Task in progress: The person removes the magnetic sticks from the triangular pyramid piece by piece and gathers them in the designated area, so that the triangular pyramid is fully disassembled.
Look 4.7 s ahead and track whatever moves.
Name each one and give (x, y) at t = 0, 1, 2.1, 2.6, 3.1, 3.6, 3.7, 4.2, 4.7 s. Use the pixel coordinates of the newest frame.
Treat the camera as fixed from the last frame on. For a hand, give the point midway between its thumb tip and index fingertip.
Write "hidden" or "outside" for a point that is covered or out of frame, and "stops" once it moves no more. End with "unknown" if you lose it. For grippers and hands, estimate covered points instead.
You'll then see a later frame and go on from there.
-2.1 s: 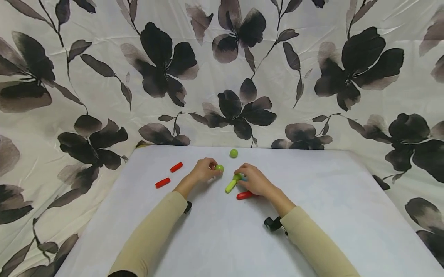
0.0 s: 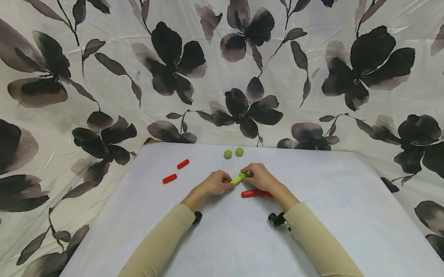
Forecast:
lime green magnetic stick: (236, 181) (234, 183) (183, 166) (165, 167) stops
left hand: (227, 184) (225, 186) (176, 168) (159, 170) (159, 171) (157, 169) (160, 168) (192, 174) (223, 184)
right hand: (235, 176) (234, 175) (234, 176) (234, 176) (234, 177) (239, 177) (240, 178) (242, 182) (241, 184)

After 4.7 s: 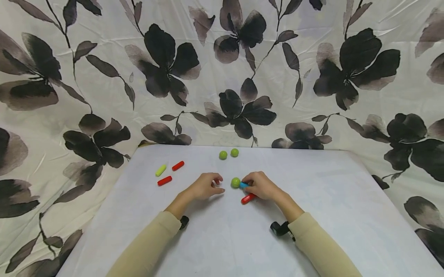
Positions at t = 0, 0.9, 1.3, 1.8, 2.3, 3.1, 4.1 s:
green magnetic ball: (236, 182) (234, 184) (231, 182) (226, 178) (211, 160) (211, 153) (210, 154)
left hand: (218, 185) (227, 184) (225, 183) (220, 178) (204, 161) (205, 154) (206, 171)
right hand: (236, 185) (234, 188) (234, 189) (235, 189) (235, 189) (235, 190) (246, 186)

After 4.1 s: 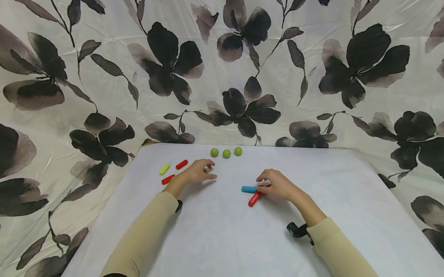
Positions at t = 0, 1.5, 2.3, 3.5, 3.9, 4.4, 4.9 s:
blue magnetic stick: (249, 189) (251, 190) (245, 187) (146, 179) stops
left hand: (210, 170) (242, 190) (236, 188) (139, 181) (139, 180) (140, 182) (163, 178)
right hand: (250, 185) (254, 191) (253, 192) stops

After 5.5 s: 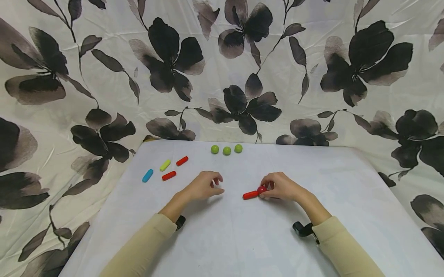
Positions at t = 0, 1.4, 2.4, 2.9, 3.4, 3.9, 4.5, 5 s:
red magnetic stick: (250, 195) (251, 191) (228, 179) (198, 165) (192, 163) stops
red magnetic stick: hidden (274, 196) (273, 197) (272, 197) (272, 197) (262, 201) (262, 201) (254, 194)
left hand: (217, 186) (240, 191) (220, 180) (190, 167) (184, 166) (184, 165) (210, 176) (231, 191)

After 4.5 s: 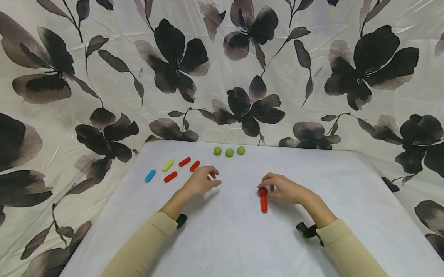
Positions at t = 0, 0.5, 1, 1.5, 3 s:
red magnetic stick: (264, 204) (257, 197) (255, 192) (253, 191) (179, 187)
dark red magnetic ball: (263, 192) (264, 190) (264, 189) (264, 189) (263, 176)
left hand: (213, 178) (234, 192) (245, 194) (242, 193) (170, 189)
right hand: (256, 191) (255, 191) (255, 191) (254, 191) (255, 176)

